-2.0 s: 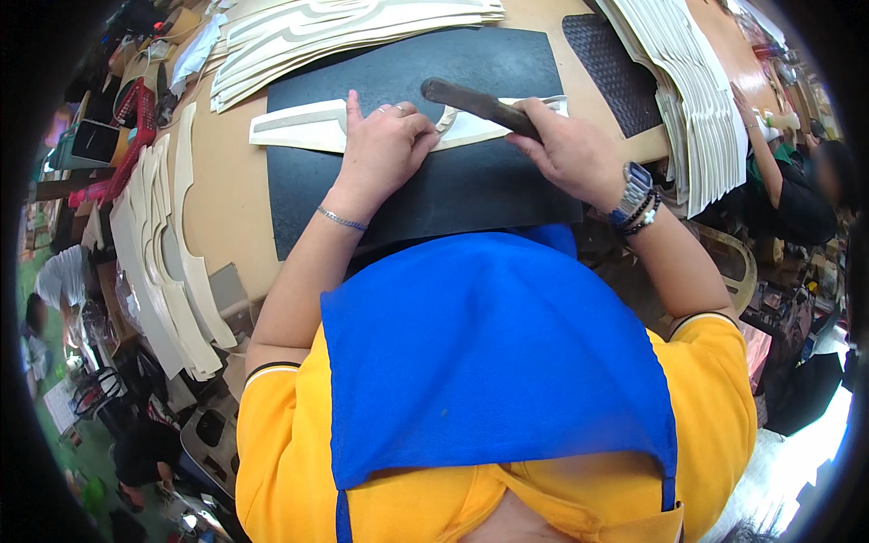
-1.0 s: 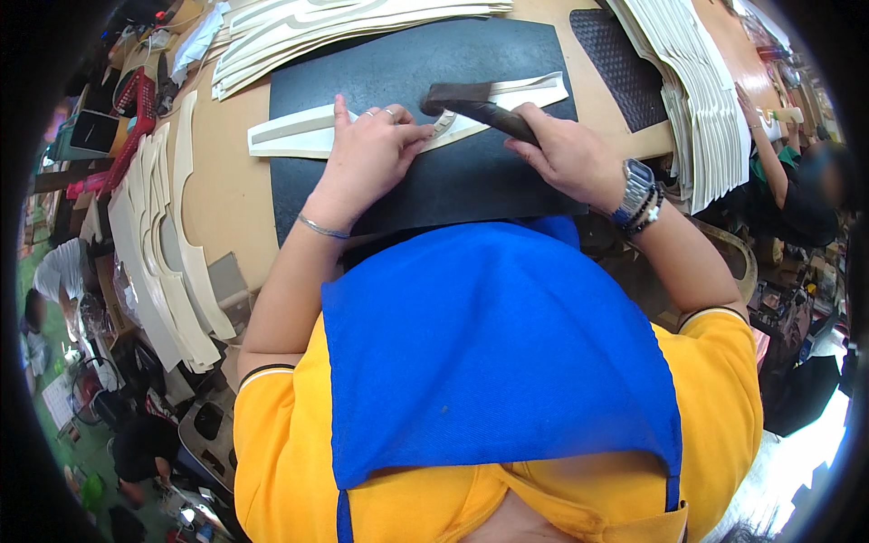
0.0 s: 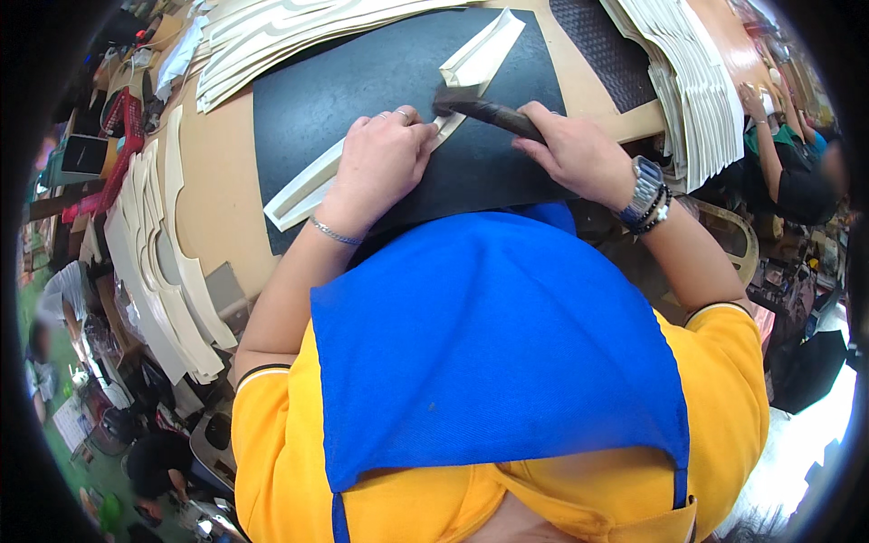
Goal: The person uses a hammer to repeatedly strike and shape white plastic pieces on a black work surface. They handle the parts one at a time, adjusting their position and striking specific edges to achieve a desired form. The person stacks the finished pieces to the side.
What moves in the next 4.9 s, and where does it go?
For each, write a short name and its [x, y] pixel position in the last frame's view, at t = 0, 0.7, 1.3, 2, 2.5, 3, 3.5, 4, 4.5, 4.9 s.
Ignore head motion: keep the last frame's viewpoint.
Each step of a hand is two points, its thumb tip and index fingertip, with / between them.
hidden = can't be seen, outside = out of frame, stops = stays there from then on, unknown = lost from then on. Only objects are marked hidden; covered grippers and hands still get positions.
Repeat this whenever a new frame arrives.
hammer: [492, 114] [514, 117] [506, 117] [509, 122] [496, 139] [490, 149] [490, 140] [480, 149] [459, 144] [468, 127]
white notched strip: [432, 138] [456, 127] [457, 130] [461, 131] [461, 132] [463, 131] [458, 142] [457, 143] [450, 145] [450, 113]
left hand: [434, 144]/[426, 132] [450, 138]/[442, 131] [438, 153]/[432, 145] [431, 158]/[426, 152] [421, 158]/[418, 152] [417, 162]/[418, 156] [405, 167]/[407, 163] [399, 172]/[407, 161] [397, 180]/[370, 167] [394, 143]/[377, 128]
right hand: [517, 139]/[526, 117] [536, 151]/[544, 132] [528, 150]/[539, 129] [522, 164]/[531, 141] [518, 173]/[532, 154] [512, 184]/[528, 165] [508, 181]/[514, 153] [506, 182]/[518, 161] [485, 173]/[494, 151] [491, 156]/[503, 139]

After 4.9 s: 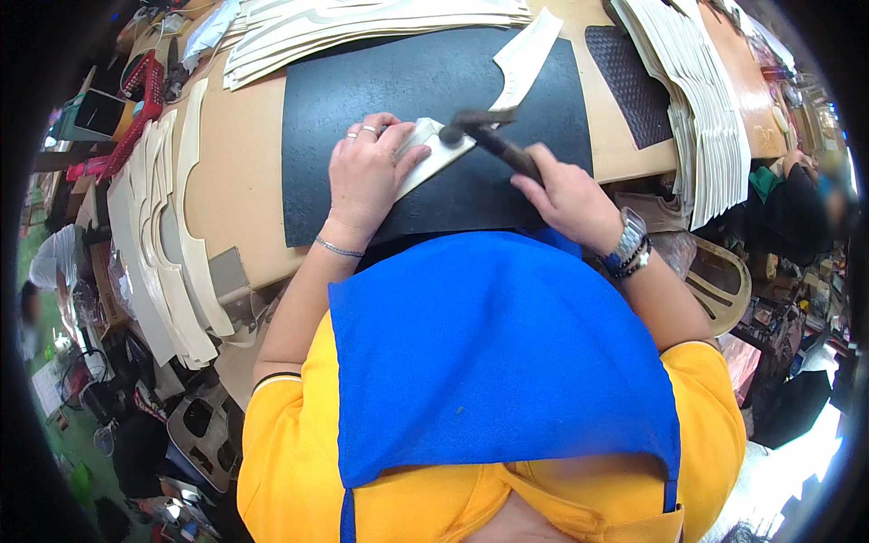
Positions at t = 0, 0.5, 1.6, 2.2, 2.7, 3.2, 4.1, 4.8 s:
hammer: [498, 145] [477, 108] [447, 160] [564, 109] [544, 105] [584, 100] [591, 115] [578, 90]
white notched strip: [482, 129] [474, 131] [471, 124] [302, 60] hidden hidden hidden hidden
white notched strip: hidden hidden hidden hidden [369, 33] [394, 72] [469, 154] [468, 162]
left hand: [423, 151]/[409, 133] [412, 161]/[418, 139] [339, 204]/[335, 198] [212, 142]/[212, 134] [333, 37]/[326, 30] [430, 70]/[421, 71] [528, 88]/[520, 75] [505, 101]/[507, 95]
right hand: [517, 177]/[530, 162] [498, 145]/[510, 128] [473, 184]/[483, 162] [564, 140]/[551, 141] [548, 137]/[541, 143] [575, 133]/[559, 132] [586, 144]/[601, 145] [578, 122]/[592, 116]

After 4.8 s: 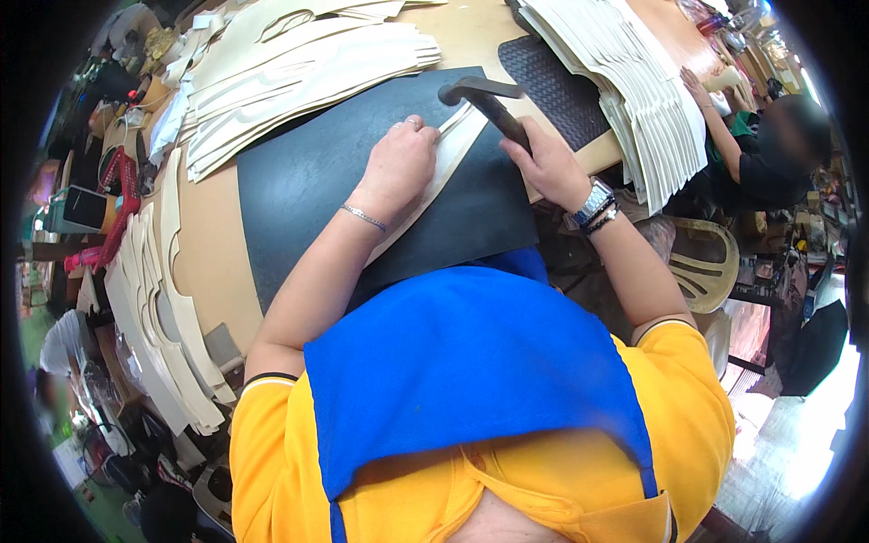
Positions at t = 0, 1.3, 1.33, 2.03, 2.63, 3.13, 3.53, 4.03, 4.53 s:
hammer: [497, 114] [463, 162] [463, 162] [470, 168] [470, 169] [459, 167] [459, 167] [460, 172] [467, 164]
white notched strip: [411, 210] [381, 195] [381, 193] [391, 195] [391, 197] [392, 198] [390, 195] [389, 199] [393, 204]
left hand: [430, 145]/[432, 138] [408, 207]/[412, 178] [405, 206]/[408, 177] [414, 183]/[399, 174] [406, 187]/[396, 172] [412, 188]/[417, 176] [413, 192]/[408, 176] [412, 197]/[408, 191] [411, 201]/[405, 196]
right hand: [503, 146]/[518, 134] [481, 187]/[493, 172] [482, 191]/[494, 175] [479, 197]/[499, 189] [481, 196]/[498, 187] [473, 194]/[490, 179] [476, 193]/[491, 176] [475, 200]/[486, 179] [483, 192]/[497, 175]

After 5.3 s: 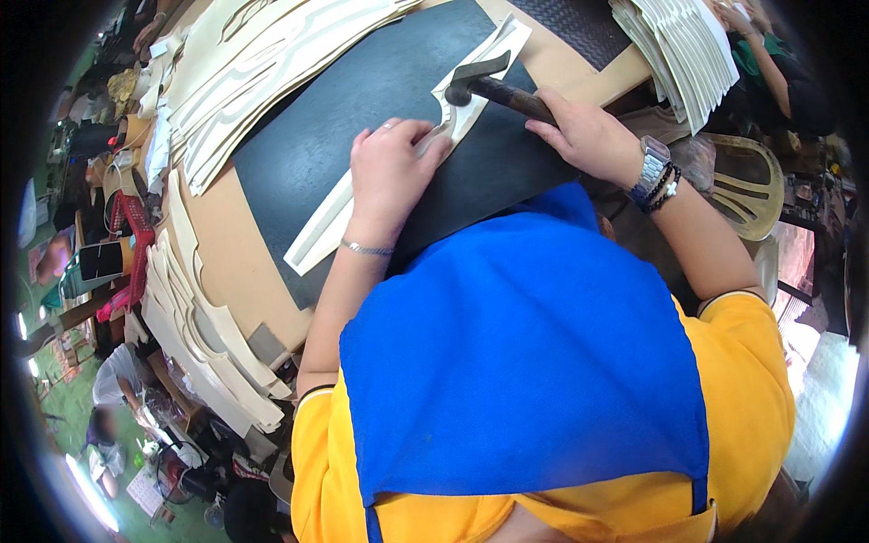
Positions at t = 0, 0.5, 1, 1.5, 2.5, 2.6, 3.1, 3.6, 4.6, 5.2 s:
hammer: [502, 94] [490, 98] [501, 119] [501, 97] [485, 121] [486, 112] [489, 125] [486, 143] [483, 146] [477, 143]
white notched strip: [428, 152] [425, 153] [428, 160] [443, 145] [445, 148] [445, 148] [447, 148] [451, 145] [450, 151] [449, 153]
left hand: [442, 139]/[433, 135] [436, 152]/[432, 146] [426, 172]/[419, 158] [442, 155]/[434, 146] [432, 162]/[427, 160] [432, 162]/[427, 160] [427, 165]/[422, 158] [429, 171]/[424, 166] [418, 175]/[415, 167] [411, 181]/[410, 175]
right hand: [529, 126]/[538, 102] [516, 133]/[525, 109] [528, 154]/[533, 132] [528, 126]/[538, 104] [518, 151]/[526, 128] [516, 144]/[522, 118] [521, 154]/[531, 132] [516, 168]/[527, 145] [515, 177]/[526, 156] [509, 179]/[516, 154]

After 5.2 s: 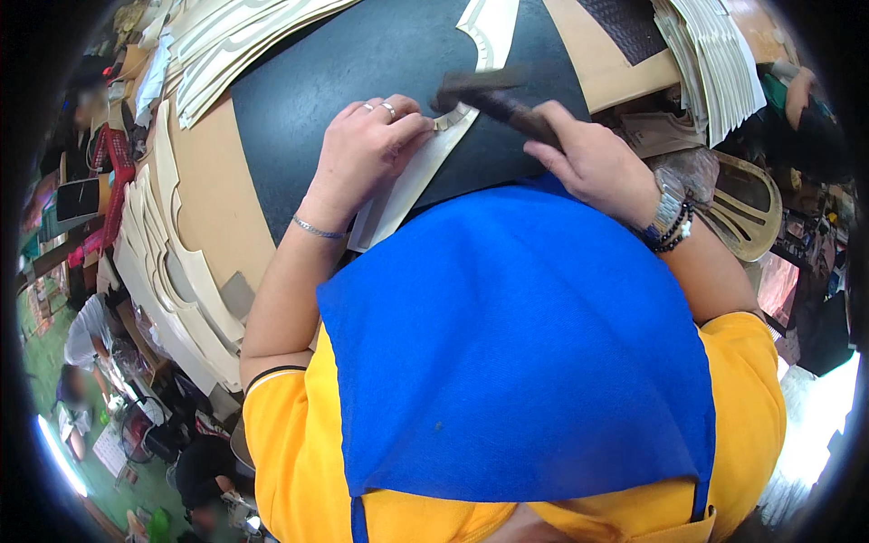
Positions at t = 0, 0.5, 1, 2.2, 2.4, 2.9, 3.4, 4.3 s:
hammer: [502, 106] [493, 112] [479, 79] [438, 96] [425, 119] [471, 89] [534, 55] [509, 54]
white notched strip: [470, 111] [466, 115] [467, 94] [459, 88] [458, 89] [411, 115] [285, 36] hidden
left hand: [424, 133]/[424, 127] [415, 147]/[415, 134] [406, 129]/[380, 111] [367, 164]/[371, 143] [359, 176]/[361, 159] [297, 198]/[292, 192] [199, 160]/[195, 153] outside/[292, 0]
right hand: [530, 148]/[539, 125] [522, 142]/[528, 116] [504, 117]/[516, 96] [470, 130]/[476, 103] [459, 144]/[462, 113] [501, 120]/[507, 94] [546, 90]/[544, 84] [532, 89]/[535, 81]

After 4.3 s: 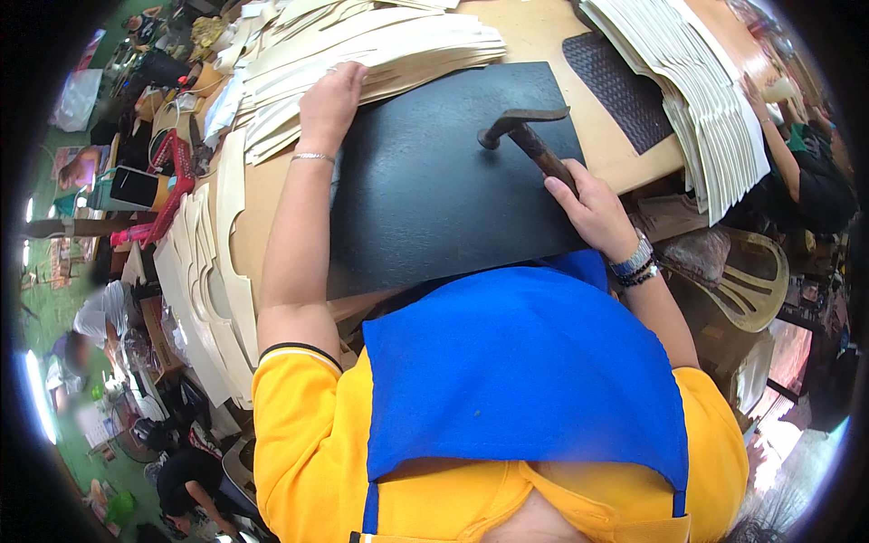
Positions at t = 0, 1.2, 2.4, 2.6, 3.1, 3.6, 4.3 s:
hammer: [535, 149] [601, 169] [565, 156] [556, 156] [542, 166] [544, 170] [552, 170]
white notched strip: [369, 75] [463, 221] [463, 236] [462, 236] [460, 210] [458, 202] [457, 194]
left hand: [370, 71]/[362, 72] [538, 151]/[536, 141] [490, 179]/[495, 168] [487, 181]/[484, 174] [483, 218]/[487, 189] [477, 204]/[460, 180] [479, 180]/[465, 172]
right hand: [550, 182]/[555, 174] [605, 197]/[621, 189] [573, 190]/[582, 173] [565, 194]/[576, 179] [556, 197]/[569, 183] [558, 203]/[574, 196] [564, 202]/[580, 192]

